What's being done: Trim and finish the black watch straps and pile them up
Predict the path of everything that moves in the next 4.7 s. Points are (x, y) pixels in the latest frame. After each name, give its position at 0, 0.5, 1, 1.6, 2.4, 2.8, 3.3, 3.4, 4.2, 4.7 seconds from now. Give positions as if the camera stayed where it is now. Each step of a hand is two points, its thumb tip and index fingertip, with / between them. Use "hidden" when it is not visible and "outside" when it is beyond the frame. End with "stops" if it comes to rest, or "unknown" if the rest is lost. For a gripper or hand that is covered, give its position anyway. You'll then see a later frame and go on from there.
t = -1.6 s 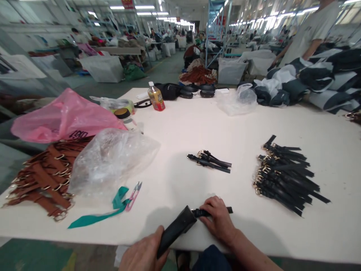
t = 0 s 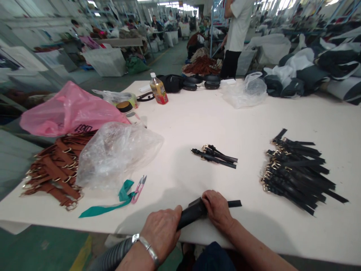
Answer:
black electric thread trimmer: (190, 214) (186, 216) (187, 214) (191, 212) (190, 212) (184, 206) (181, 210) (183, 210) (199, 219) (200, 220)
black buckled strap: (220, 205) (218, 205) (219, 204) (221, 205) (220, 205) (221, 206) (221, 225) (221, 224) (229, 215) (229, 215)
left hand: (173, 230)/(179, 214) (169, 231)/(176, 211) (171, 227)/(178, 210) (173, 225)/(179, 209) (173, 225)/(178, 211) (174, 220)/(173, 213) (170, 227)/(167, 216) (172, 228)/(170, 218) (178, 236)/(186, 221) (179, 233)/(188, 221)
right hand: (204, 200)/(203, 203) (209, 207)/(206, 204) (210, 206)/(208, 207) (211, 206)/(209, 206) (212, 207)/(209, 206) (219, 209)/(208, 200) (213, 212)/(212, 208) (213, 213)/(213, 209) (215, 214)/(210, 205) (217, 210)/(212, 205)

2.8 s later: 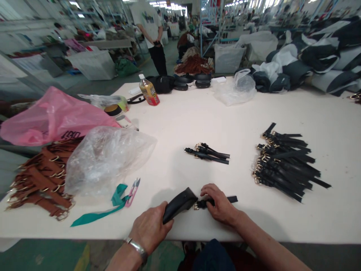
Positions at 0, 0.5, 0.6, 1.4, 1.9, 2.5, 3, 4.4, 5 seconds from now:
black electric thread trimmer: (179, 205) (176, 208) (178, 209) (193, 216) (194, 217) (189, 207) (190, 214) (189, 211) (188, 217)
black buckled strap: (215, 202) (216, 219) (216, 219) (223, 209) stops
left hand: (169, 219)/(168, 212) (165, 226)/(163, 215) (167, 226)/(165, 217) (172, 233)/(181, 219) (174, 231)/(183, 219) (173, 219)/(178, 204) (170, 231)/(179, 214) (171, 228)/(179, 212) (168, 234)/(177, 217)
right hand: (213, 205)/(203, 197) (208, 208)/(208, 204) (208, 209)/(208, 205) (209, 209)/(205, 201) (212, 206)/(206, 201) (211, 205)/(206, 203) (210, 205)/(206, 205) (211, 207)/(206, 207) (210, 208)/(207, 208)

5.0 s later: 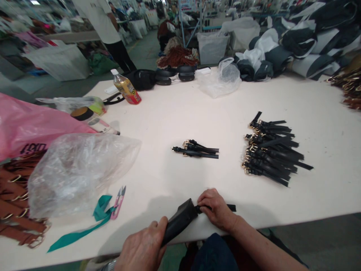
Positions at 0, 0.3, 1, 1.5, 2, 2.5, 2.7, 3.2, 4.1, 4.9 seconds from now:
black electric thread trimmer: (179, 220) (181, 217) (181, 216) (167, 209) (160, 210) (143, 208) (141, 208) (135, 216) stops
black buckled strap: (214, 209) (214, 208) (213, 209) (212, 210) (211, 210) (204, 214) (199, 211) stops
pink thread snips: (118, 203) (118, 203) (118, 203) (118, 203) (118, 203) (118, 203) (118, 203) (116, 203) (178, 220) (180, 219)
teal ribbon: (93, 227) (93, 227) (93, 227) (93, 227) (93, 227) (93, 227) (93, 227) (93, 227) (149, 241) (150, 245)
left hand: (157, 245)/(166, 223) (162, 239)/(167, 218) (161, 238)/(167, 217) (154, 229)/(155, 219) (149, 230)/(147, 220) (140, 223)/(134, 215) (136, 220)/(134, 212) (117, 202)/(114, 202) (175, 229)/(179, 217) (174, 227)/(179, 219)
right hand: (201, 207)/(198, 208) (201, 207)/(198, 209) (201, 207)/(198, 209) (201, 208)/(198, 211) (194, 213)/(193, 212) (188, 212)/(189, 216) (182, 212)/(183, 216) (182, 210)/(183, 215) (183, 209)/(183, 213) (184, 206)/(186, 213)

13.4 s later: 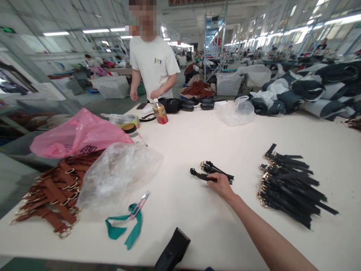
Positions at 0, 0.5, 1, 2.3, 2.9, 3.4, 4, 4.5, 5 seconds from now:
black electric thread trimmer: hidden hidden hidden (193, 240) (197, 240) (203, 231) (202, 233) (197, 239) (196, 240)
black buckled strap: (209, 178) (224, 227) (226, 226) (228, 230) (232, 233) (234, 234) (234, 233) (233, 237) (234, 238)
right hand: (208, 183)/(205, 183) (242, 230)/(232, 223) (215, 232)/(213, 224) (224, 237)/(217, 227) (229, 239)/(224, 231) (230, 239)/(224, 230) (229, 240)/(223, 229) (220, 235)/(216, 228) (221, 234)/(218, 231)

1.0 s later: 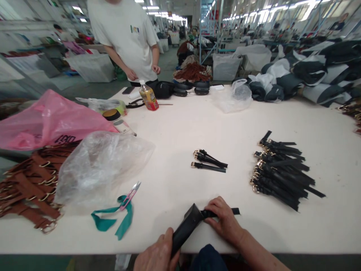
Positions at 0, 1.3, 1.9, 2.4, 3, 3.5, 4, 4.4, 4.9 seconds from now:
black electric thread trimmer: hidden (184, 229) (189, 228) (194, 220) (193, 222) (189, 228) (188, 229) (191, 232) (198, 239)
black buckled strap: (218, 213) (219, 217) (224, 220) (225, 221) stops
right hand: (207, 219)/(205, 212) (215, 224)/(209, 215) (220, 225)/(216, 218) (222, 225)/(216, 217) (221, 226)/(215, 216) (212, 222)/(208, 215) (213, 221)/(210, 219) (213, 220)/(209, 221) (214, 218)/(211, 221)

